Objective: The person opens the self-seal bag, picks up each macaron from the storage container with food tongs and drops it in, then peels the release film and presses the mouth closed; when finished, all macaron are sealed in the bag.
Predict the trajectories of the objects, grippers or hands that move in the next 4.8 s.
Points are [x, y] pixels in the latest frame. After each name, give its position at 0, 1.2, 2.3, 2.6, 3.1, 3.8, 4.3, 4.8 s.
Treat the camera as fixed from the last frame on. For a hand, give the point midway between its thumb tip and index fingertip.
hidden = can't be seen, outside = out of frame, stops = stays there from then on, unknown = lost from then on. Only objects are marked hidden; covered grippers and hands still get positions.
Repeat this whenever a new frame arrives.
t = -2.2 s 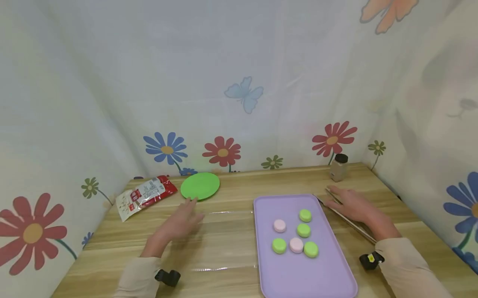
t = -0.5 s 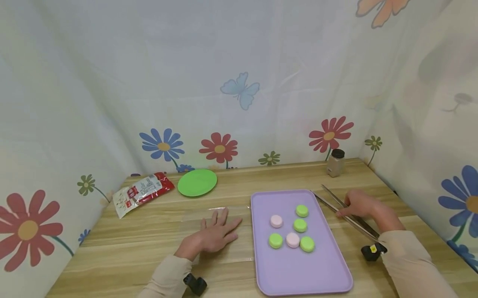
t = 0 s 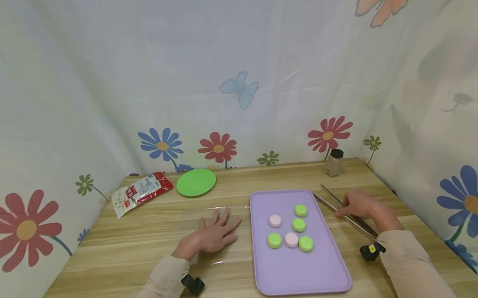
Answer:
clear self-seal bag: [214, 235] [214, 234] [213, 233] [213, 231] [213, 230] [214, 230] [213, 229] [212, 225]
metal food tongs: [347, 215] [346, 216] [347, 215] [347, 215] [349, 208] [350, 202] [345, 207] [343, 208]
left hand: [235, 224] [236, 222] [235, 221] [233, 214] [233, 217] [230, 211] [228, 211] [233, 215]
right hand: [334, 211] [333, 211] [334, 211] [334, 211] [338, 207] [340, 204] [345, 209] [343, 210]

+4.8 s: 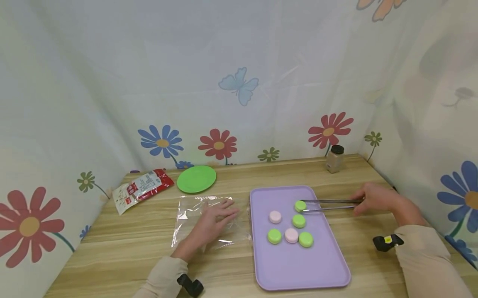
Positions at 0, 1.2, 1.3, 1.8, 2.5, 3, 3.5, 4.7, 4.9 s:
metal food tongs: [343, 204] [278, 210] [273, 209] [258, 212] [249, 211] [246, 210] [239, 211] [251, 207] [269, 206]
green macaron: [300, 206] [240, 214] [236, 214] [220, 218] hidden hidden [200, 215] [193, 212] [193, 212]
left hand: [233, 212] [233, 208] [233, 209] [234, 210] [233, 209] [233, 208] [233, 208] [228, 205] [227, 204]
right hand: [343, 207] [281, 210] [276, 210] [264, 216] [254, 215] [249, 213] [245, 217] [256, 215] [273, 214]

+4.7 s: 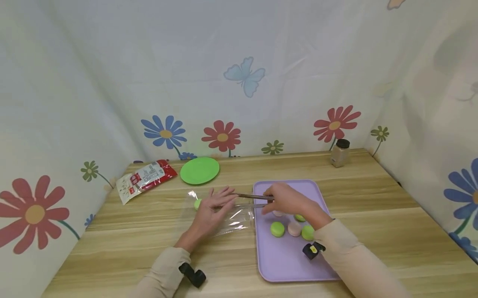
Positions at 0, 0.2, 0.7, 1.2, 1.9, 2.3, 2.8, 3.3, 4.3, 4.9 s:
metal food tongs: [255, 200] [273, 200] [303, 199] [332, 205] [343, 208] [338, 201] [295, 199] [264, 205] [241, 212] [229, 216]
green macaron: [300, 218] [300, 218] [300, 218] [300, 218] [304, 213] [299, 202] [257, 199] hidden hidden [188, 228]
right hand: [260, 209] [277, 208] [308, 205] [339, 209] [347, 210] [343, 204] [302, 203] [267, 210] [246, 217] [238, 222]

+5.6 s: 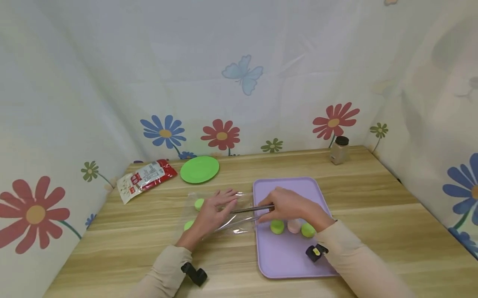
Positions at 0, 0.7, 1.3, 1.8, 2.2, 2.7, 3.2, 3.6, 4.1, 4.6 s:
metal food tongs: [255, 213] [288, 201] [314, 199] [318, 200] [317, 199] [296, 197] [268, 203] [248, 205] [235, 206] [233, 207]
pink macaron: [278, 208] [278, 208] [278, 208] [278, 207] [278, 206] [258, 202] [235, 207] [217, 211] [194, 215] [193, 213]
right hand: [254, 216] [297, 206] [322, 202] [328, 203] [326, 202] [305, 200] [271, 207] [254, 209] [242, 211] [237, 209]

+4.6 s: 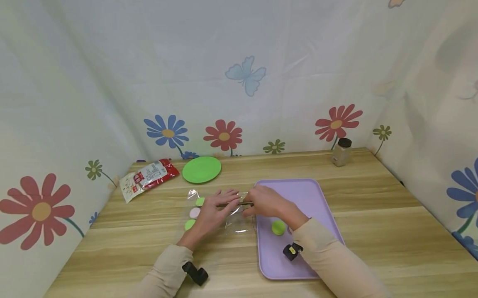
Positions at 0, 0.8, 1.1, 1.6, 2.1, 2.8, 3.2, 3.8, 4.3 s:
metal food tongs: [235, 207] [242, 208] [259, 210] [293, 205] [325, 211] [335, 215] [333, 211] [287, 202] [265, 202]
pink macaron: [295, 227] [295, 227] [295, 227] [295, 227] [295, 227] [296, 228] [294, 221] [249, 204] hidden
right hand: [239, 209] [250, 214] [259, 214] [296, 209] [331, 212] [344, 216] [342, 212] [293, 203] [267, 206]

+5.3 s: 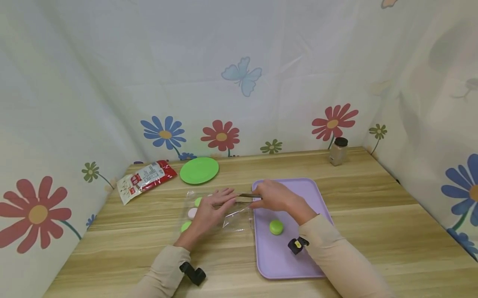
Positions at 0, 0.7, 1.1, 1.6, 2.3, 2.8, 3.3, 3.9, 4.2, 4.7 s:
metal food tongs: [243, 199] [264, 201] [286, 202] [305, 204] [337, 210] [348, 218] [340, 212] [291, 201] [271, 204] [250, 207]
green macaron: [309, 230] [309, 230] [309, 230] [309, 230] [309, 230] [309, 230] [301, 222] [253, 204] [233, 206] hidden
right hand: [248, 204] [267, 207] [290, 207] [312, 208] [349, 212] [357, 217] [347, 210] [298, 204] [275, 208] [254, 211]

